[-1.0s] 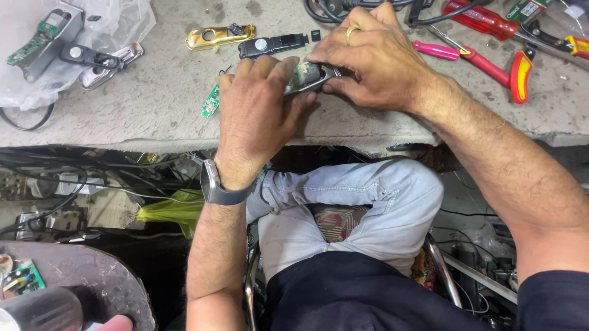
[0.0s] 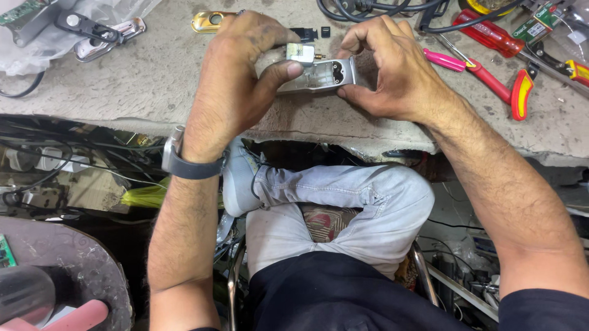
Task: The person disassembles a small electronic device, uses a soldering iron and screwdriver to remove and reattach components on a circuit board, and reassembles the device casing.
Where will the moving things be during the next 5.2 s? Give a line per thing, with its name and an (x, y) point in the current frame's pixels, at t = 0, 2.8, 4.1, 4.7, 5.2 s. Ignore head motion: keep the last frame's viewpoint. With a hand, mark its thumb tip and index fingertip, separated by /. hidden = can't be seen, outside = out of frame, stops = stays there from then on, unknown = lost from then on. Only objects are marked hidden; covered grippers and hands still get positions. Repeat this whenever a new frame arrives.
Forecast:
silver trimmer casing: (304, 77) outside (163, 68) stops
silver trimmer casing: (32, 20) hidden (314, 68) (364, 84) (372, 92)
long green circuit board: (20, 11) hidden (318, 75) (347, 87) (351, 93)
right hand: (342, 94)/(346, 48) outside unknown

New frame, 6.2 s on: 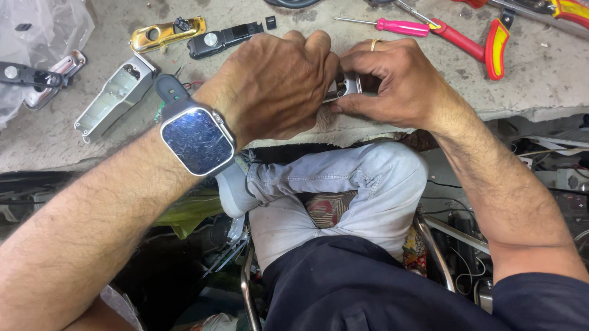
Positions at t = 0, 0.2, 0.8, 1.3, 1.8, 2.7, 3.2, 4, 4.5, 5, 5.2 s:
silver trimmer casing: (339, 89) (337, 87) (325, 90) (304, 90) (294, 94) (301, 73) (310, 46) (329, 63) (345, 72) stops
long green circuit board: hidden hidden hidden hidden hidden (307, 36) (328, 38) (325, 35) (320, 41) (322, 36) (323, 35)
soldering iron with pale blue handle: outside outside outside outside outside outside outside outside (575, 146) (472, 63) (468, 63)
left hand: (321, 99)/(299, 66) (317, 111)/(299, 62) (304, 84)/(292, 70) (291, 100)/(298, 66) (275, 101)/(289, 72) (313, 83)/(299, 69) (329, 70)/(326, 53) (322, 68)/(320, 55) stops
right hand: (336, 113)/(337, 73) (337, 113)/(336, 75) (335, 115)/(327, 71) (335, 108)/(328, 62) (332, 109)/(324, 64) (335, 62)/(338, 51) (342, 87)/(346, 70) outside outside/(583, 160) (488, 57)/(492, 66) (487, 55)/(494, 66)

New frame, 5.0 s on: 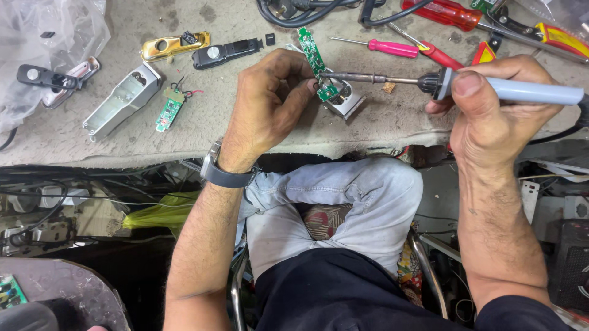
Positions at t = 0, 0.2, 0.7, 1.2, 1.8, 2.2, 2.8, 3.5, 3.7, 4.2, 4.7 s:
silver trimmer casing: (329, 86) (327, 88) (322, 86) (319, 86) (321, 86) (320, 85) (311, 88) stops
soldering iron with pale blue handle: (456, 85) (449, 85) (438, 93) (430, 98) (436, 97) (437, 98) (493, 82) (438, 104) (436, 103) (424, 107) (426, 103)
left hand: (312, 85)/(309, 74) (312, 85)/(309, 74) (314, 79)/(310, 71) (315, 74)/(309, 68) (320, 71)/(315, 66) (317, 71)/(314, 63) (297, 52)/(292, 25) (309, 37)/(306, 72) (307, 37)/(309, 70) (304, 32)/(310, 65) (305, 30)/(309, 65)
right hand: (469, 80)/(475, 88) (469, 78)/(478, 89) (466, 87)/(465, 87) (459, 98)/(469, 83) (461, 99)/(474, 82) (466, 101)/(477, 84) (529, 85)/(530, 73) (458, 111)/(474, 90) (455, 112)/(473, 89) (439, 121)/(458, 100) (446, 116)/(463, 93)

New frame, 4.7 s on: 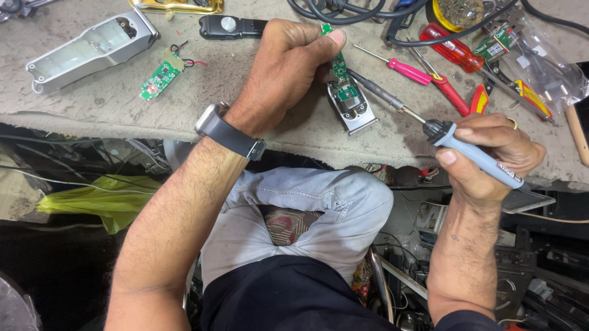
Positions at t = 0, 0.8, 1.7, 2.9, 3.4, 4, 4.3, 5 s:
silver trimmer casing: (347, 99) (347, 99) (347, 99) (347, 99) (347, 99) (340, 89) (341, 97) (319, 102)
small motor with red and black wires: (350, 101) (350, 101) (350, 101) (350, 101) (350, 101) (345, 94) (338, 96) (327, 98)
long green circuit board: (336, 55) (340, 55) (374, 51) outside outside outside stops
soldering iron with pale blue handle: (446, 135) (471, 135) (558, 251) hidden hidden (516, 210) stops
left hand: (340, 35)/(333, 71) (341, 34)/(333, 71) (388, 40)/(369, 47) outside unknown
right hand: (445, 149)/(464, 132) (474, 151)/(492, 121) (529, 267)/(560, 260) unknown

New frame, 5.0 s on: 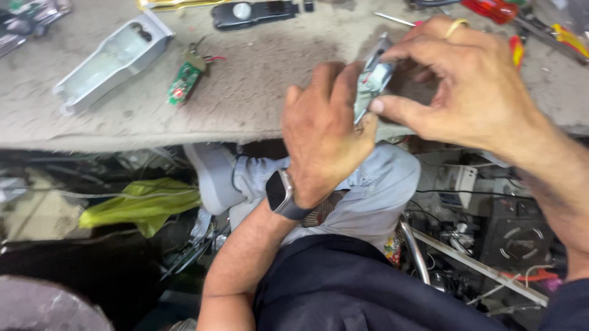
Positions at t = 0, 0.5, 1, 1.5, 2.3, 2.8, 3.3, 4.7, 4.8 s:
silver trimmer casing: (370, 81) (365, 81) (364, 62) (382, 52) (376, 43) hidden hidden hidden hidden
small motor with red and black wires: (377, 75) (390, 68) (405, 59) (375, 72) (295, 71) (312, 77) (314, 68) (387, 72) (388, 71)
left hand: (369, 110)/(357, 64) (362, 120)/(347, 47) (361, 94)/(344, 28) (375, 86)/(375, 43) (309, 90)/(298, 50) (322, 94)/(310, 63) (320, 87)/(309, 52) (177, 79)/(128, 34) (201, 85)/(150, 33)
right hand: (381, 112)/(393, 62) (363, 88)/(378, 84) (427, 51)/(437, 52) (400, 85)/(420, 44) (408, 62)/(409, 12) unknown

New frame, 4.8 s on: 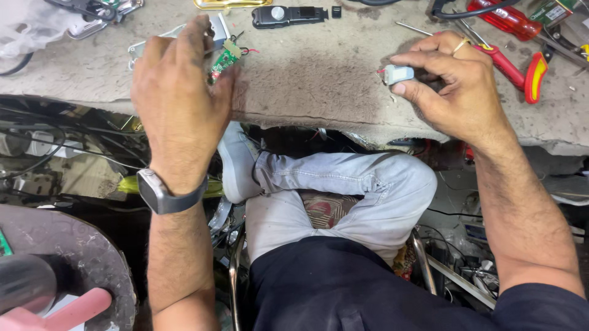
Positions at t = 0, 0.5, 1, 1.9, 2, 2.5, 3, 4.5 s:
silver trimmer casing: (189, 35) (189, 35) (189, 35) (189, 35) (189, 35) (189, 35) (177, 43) (263, 62)
small motor with red and black wires: (399, 74) (394, 70) (394, 70) (394, 70) (394, 70) (394, 70) (394, 70) (280, 19)
green circuit board with battery and red LED: (225, 60) (264, 74) (310, 82) (326, 81) (325, 81) (321, 79) stops
left hand: (230, 71)/(194, 22) (274, 79)/(233, 26) (315, 92)/(302, 40) (329, 93)/(322, 34) (330, 92)/(322, 34) (313, 99)/(288, 31) (185, 68)/(134, 12) (265, 77)/(202, 11)
right hand: (397, 91)/(399, 64) (396, 78)/(414, 48) (424, 66)/(431, 56) (408, 83)/(417, 60) (408, 85)/(416, 58) (404, 91)/(411, 45) (398, 88)/(407, 40) (288, 25)/outside

